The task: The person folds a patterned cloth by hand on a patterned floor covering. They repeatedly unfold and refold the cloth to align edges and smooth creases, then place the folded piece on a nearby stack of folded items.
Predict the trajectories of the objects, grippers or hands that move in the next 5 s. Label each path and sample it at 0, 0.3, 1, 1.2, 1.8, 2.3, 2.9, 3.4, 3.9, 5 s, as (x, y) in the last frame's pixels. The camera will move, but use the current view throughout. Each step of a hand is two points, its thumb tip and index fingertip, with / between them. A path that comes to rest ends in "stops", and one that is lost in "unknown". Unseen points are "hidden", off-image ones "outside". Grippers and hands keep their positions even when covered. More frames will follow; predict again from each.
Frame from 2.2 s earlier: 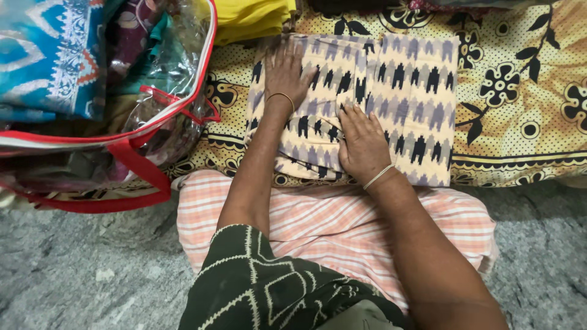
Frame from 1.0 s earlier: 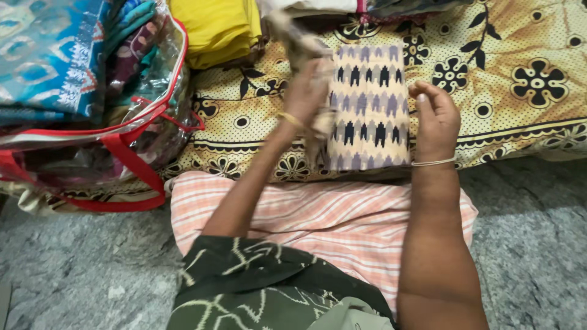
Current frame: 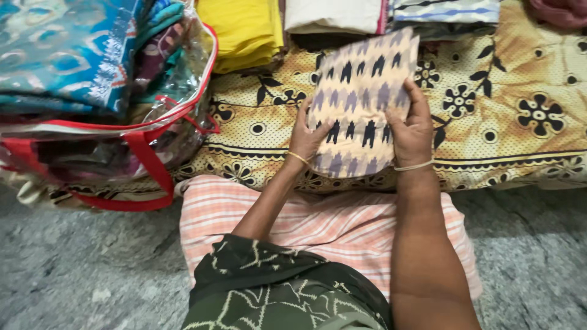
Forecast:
peach cloth with black and purple ikat pattern: (361, 105) (320, 122) (320, 119) (318, 121) (326, 123) (326, 120) (325, 125) (331, 124) (329, 119) (325, 123)
left hand: (336, 122)/(313, 94) (295, 151)/(279, 120) (327, 145)/(327, 120) (329, 142)/(326, 117) (317, 123)/(307, 96) (316, 124)/(310, 99) (320, 125)/(315, 101) (324, 124)/(317, 100) (324, 122)/(318, 99) (317, 114)/(306, 92)
right hand: (386, 110)/(407, 80) (355, 130)/(358, 111) (301, 114)/(313, 92) (311, 83)/(327, 61) (318, 129)/(322, 106) (317, 153)/(322, 128) (331, 61)/(348, 47) (342, 97)/(361, 76) (329, 160)/(341, 135) (309, 95)/(311, 65)

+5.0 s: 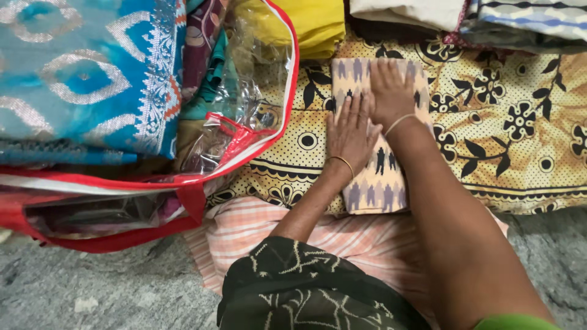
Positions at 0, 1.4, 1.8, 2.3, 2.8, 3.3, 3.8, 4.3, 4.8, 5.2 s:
peach cloth with black and purple ikat pattern: (381, 135) (390, 130) (549, 81) (409, 113) (406, 110) (411, 117) (417, 117) (413, 116) (438, 117) outside
left hand: (379, 125)/(364, 95) (364, 120)/(352, 88) (349, 99)/(335, 82) (373, 126)/(369, 97) (373, 126)/(368, 97) (361, 130)/(360, 98) (360, 115)/(349, 87) (350, 126)/(335, 102) (357, 101)/(348, 81) (378, 113)/(372, 95)
right hand: (362, 96)/(369, 59) (427, 139)/(424, 117) (492, 143)/(508, 121) (409, 151)/(405, 137) (374, 89)/(385, 59) (372, 98)/(373, 65) (376, 172)/(385, 138) (390, 155)/(382, 128) (450, 133)/(451, 117) outside

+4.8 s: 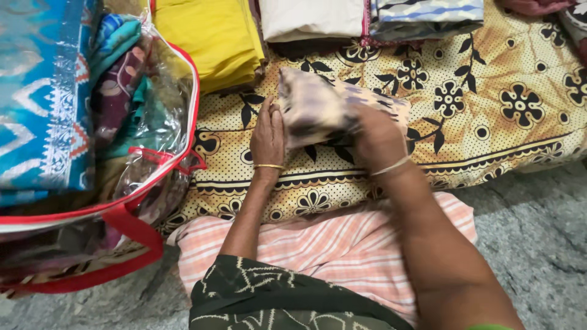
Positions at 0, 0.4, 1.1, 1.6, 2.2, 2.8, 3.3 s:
peach cloth with black and purple ikat pattern: (339, 110) (537, 91) (468, 121) (445, 86) (387, 92) (347, 123) (346, 122)
left hand: (276, 113)/(269, 97) (298, 119)/(294, 104) (309, 130)/(304, 113) (311, 129)/(310, 121) (262, 102)/(283, 98) (273, 119)/(260, 111) (259, 123)/(239, 105)
right hand: (356, 121)/(349, 107) (571, 106)/outside (442, 121)/(445, 105) (483, 96)/(485, 55) (446, 102)/(449, 67) (437, 109)/(432, 106) (424, 115)/(430, 106)

